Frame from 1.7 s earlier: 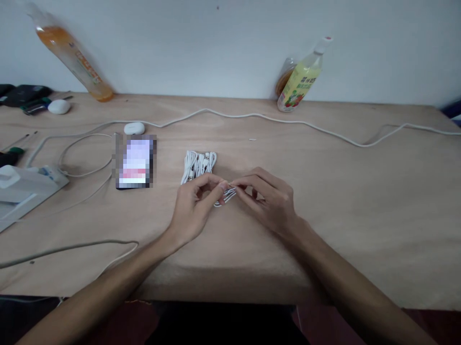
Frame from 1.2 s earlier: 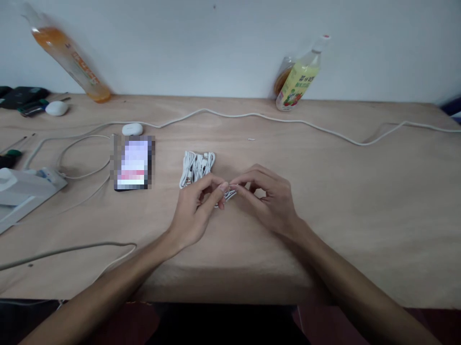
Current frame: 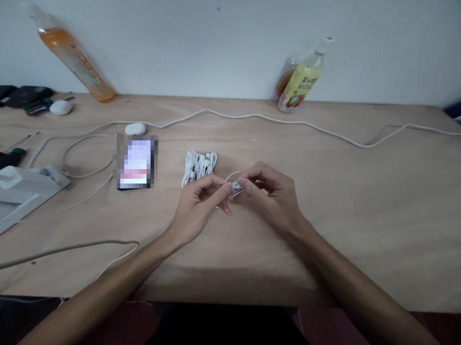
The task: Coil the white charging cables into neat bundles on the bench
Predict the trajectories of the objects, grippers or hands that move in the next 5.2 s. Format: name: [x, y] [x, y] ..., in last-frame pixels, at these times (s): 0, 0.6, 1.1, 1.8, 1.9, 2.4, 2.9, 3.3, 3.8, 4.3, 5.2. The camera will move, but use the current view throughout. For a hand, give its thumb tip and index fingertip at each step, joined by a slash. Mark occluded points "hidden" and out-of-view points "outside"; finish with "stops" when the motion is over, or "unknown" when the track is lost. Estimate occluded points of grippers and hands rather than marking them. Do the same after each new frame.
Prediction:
left hand: [234, 184]/[232, 197] [239, 186]/[231, 198] [236, 187]/[227, 199] [230, 192]/[232, 196] [230, 193]/[232, 197] [244, 189]/[229, 202] [238, 190]/[229, 200] [234, 193]/[232, 199] [235, 194]/[231, 203] [242, 189]/[228, 200] [240, 188]/[227, 198]
right hand: [238, 180]/[240, 187] [236, 184]/[235, 190] [235, 183]/[235, 190] [233, 185]/[236, 193] [232, 186]/[235, 193] [234, 185]/[236, 193] [236, 182]/[236, 194] [232, 186]/[237, 197] [231, 188]/[235, 195] [235, 184]/[236, 191] [236, 181]/[239, 189]

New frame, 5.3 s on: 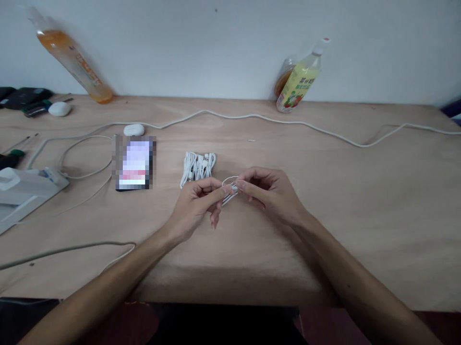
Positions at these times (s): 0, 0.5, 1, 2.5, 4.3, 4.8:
thin white twist tie: hidden [225, 179] [228, 178] [234, 184] hidden [237, 180]
right hand: [234, 181]/[237, 189] [234, 186]/[228, 183] [236, 184]/[230, 188] [233, 187]/[233, 194] [317, 172]/[299, 210] unknown

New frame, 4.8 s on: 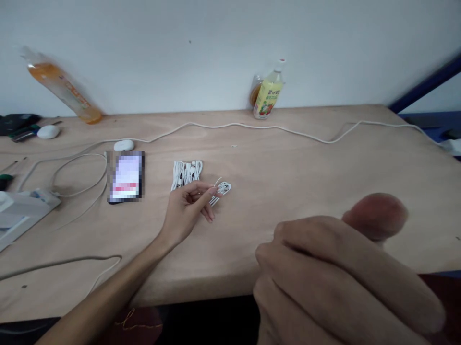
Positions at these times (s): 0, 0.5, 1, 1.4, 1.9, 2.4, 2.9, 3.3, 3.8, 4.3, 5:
thin white twist tie: [218, 181] [219, 181] [220, 181] [254, 172] stops
left hand: [220, 187]/[218, 196] [221, 188]/[219, 194] [217, 189]/[220, 193] [218, 203]/[217, 189] [215, 202]/[219, 191] [222, 199]/[216, 200] [215, 184]/[210, 199] [214, 182]/[212, 206] [214, 182]/[218, 199] [213, 187]/[217, 209] [207, 188]/[212, 206]

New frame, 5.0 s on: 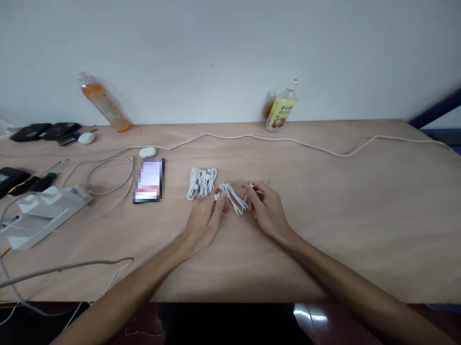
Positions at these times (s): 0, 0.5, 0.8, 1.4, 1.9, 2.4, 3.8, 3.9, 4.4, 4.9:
left hand: [224, 193]/[227, 211] [223, 186]/[228, 207] [224, 181]/[227, 200] [212, 171]/[220, 194] [216, 174]/[220, 195] [217, 176]/[223, 201] [219, 179]/[224, 204] [218, 179]/[224, 203] [220, 183]/[226, 206] [211, 182]/[221, 204]
right hand: [242, 184]/[240, 191] [237, 202]/[238, 200] [237, 203]/[236, 203] [236, 206]/[235, 206] [235, 205]/[234, 208] [248, 195]/[251, 206] [240, 193]/[239, 199] [238, 195]/[238, 197] [232, 213]/[230, 206] [228, 210]/[233, 216]

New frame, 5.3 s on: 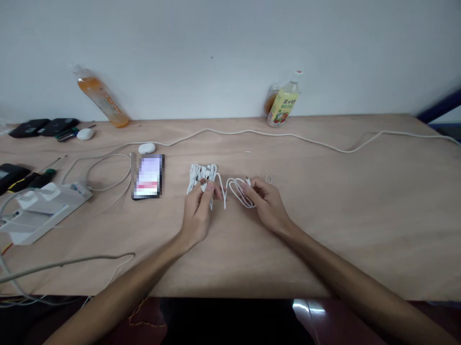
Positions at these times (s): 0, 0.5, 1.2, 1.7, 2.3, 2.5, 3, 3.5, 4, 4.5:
white charging cable: [235, 192] [239, 187] [236, 192] [234, 189] [234, 192] [231, 190] [228, 185] [226, 188] [231, 193] [234, 200]
left hand: [214, 180]/[220, 201] [223, 186]/[232, 205] [230, 185]/[231, 205] unknown
right hand: [239, 182]/[249, 198] [248, 181]/[244, 187] [241, 185]/[241, 189] [242, 183]/[236, 186] [244, 182]/[248, 179] [240, 185]/[244, 180] [238, 191]/[240, 193] [245, 189]/[242, 194] [249, 177]/[243, 191] [246, 184]/[237, 192]

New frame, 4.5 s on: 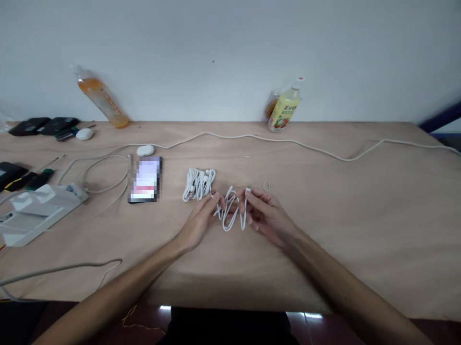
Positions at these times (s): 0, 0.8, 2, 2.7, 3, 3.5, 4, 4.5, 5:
white charging cable: [230, 208] [229, 206] [229, 201] [238, 204] [241, 203] [240, 207] [237, 202] stops
left hand: [224, 193]/[222, 211] [223, 192]/[234, 200] [224, 192]/[233, 195] [228, 193]/[233, 203] [224, 191]/[229, 198] [229, 196]/[235, 205] [227, 196]/[234, 206] [236, 201]/[238, 212] [234, 200]/[245, 203]
right hand: [243, 193]/[234, 199] [237, 194]/[230, 210] [236, 195]/[232, 200] [244, 188]/[237, 191] [249, 183]/[243, 187] [240, 191]/[235, 197] [247, 188]/[237, 191] [243, 192]/[237, 191] [239, 193]/[237, 190]

